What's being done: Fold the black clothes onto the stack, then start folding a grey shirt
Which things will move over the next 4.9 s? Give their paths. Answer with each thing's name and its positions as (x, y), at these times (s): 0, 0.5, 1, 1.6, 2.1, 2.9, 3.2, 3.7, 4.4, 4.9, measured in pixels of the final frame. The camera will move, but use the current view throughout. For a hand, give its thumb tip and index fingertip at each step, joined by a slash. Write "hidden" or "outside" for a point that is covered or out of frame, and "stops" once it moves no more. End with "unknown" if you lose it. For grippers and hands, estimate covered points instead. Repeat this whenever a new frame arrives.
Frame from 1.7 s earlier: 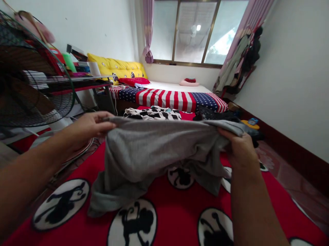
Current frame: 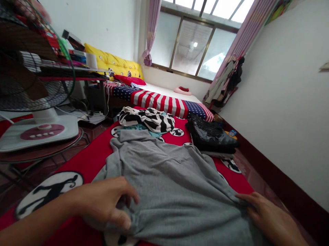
grey long-sleeved shirt: (172, 188) (168, 188) (163, 183) (158, 175) (173, 185) (170, 185) (163, 183) stops
left hand: (126, 221)/(137, 203) (160, 170)/(164, 163) (158, 172)/(164, 163) (148, 135)/(149, 132) (155, 164)/(163, 154) (147, 110)/(145, 108) (146, 129)/(144, 123) (131, 161)/(132, 156) (78, 159)/(80, 152) (137, 135)/(129, 141)
right hand: (251, 203)/(241, 195) (177, 151)/(181, 147) (182, 145)/(185, 143) (178, 140)/(180, 139) (180, 139)/(176, 143) (178, 141)/(176, 144) stops

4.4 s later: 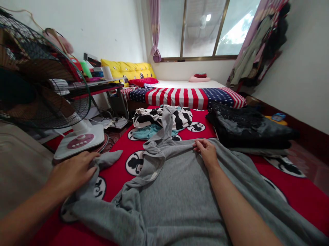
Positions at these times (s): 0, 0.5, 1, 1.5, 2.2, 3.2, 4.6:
grey long-sleeved shirt: (185, 191) (184, 190) (181, 185) (183, 187) (180, 186) (189, 187) (184, 184)
left hand: (99, 166)/(101, 158) (150, 137)/(142, 144) (144, 129)/(141, 127) (139, 190)/(140, 184) (169, 148)/(170, 148) (175, 143)/(174, 139) (144, 129)/(145, 129)
right hand: (195, 140)/(195, 142) (196, 141)/(194, 142) (195, 141)/(194, 141) (195, 142)/(194, 142) (195, 141)/(194, 142) (220, 157)/(222, 153) (180, 158)/(179, 146)

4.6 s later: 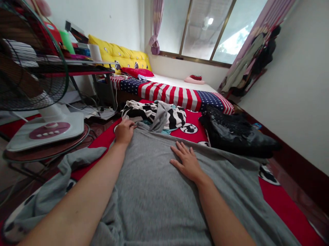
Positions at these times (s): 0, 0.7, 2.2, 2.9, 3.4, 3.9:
grey long-sleeved shirt: (172, 188) (174, 196) (184, 196) (198, 204) (194, 205) (195, 198)
left hand: (134, 125)/(135, 125) (173, 163)/(177, 148) (23, 219)/(41, 210) (138, 180)/(136, 183) (79, 223)/(94, 216) outside
right hand: (171, 160)/(171, 147) (180, 156)/(184, 143) outside (184, 237)/(179, 223) outside (161, 224)/(160, 189)

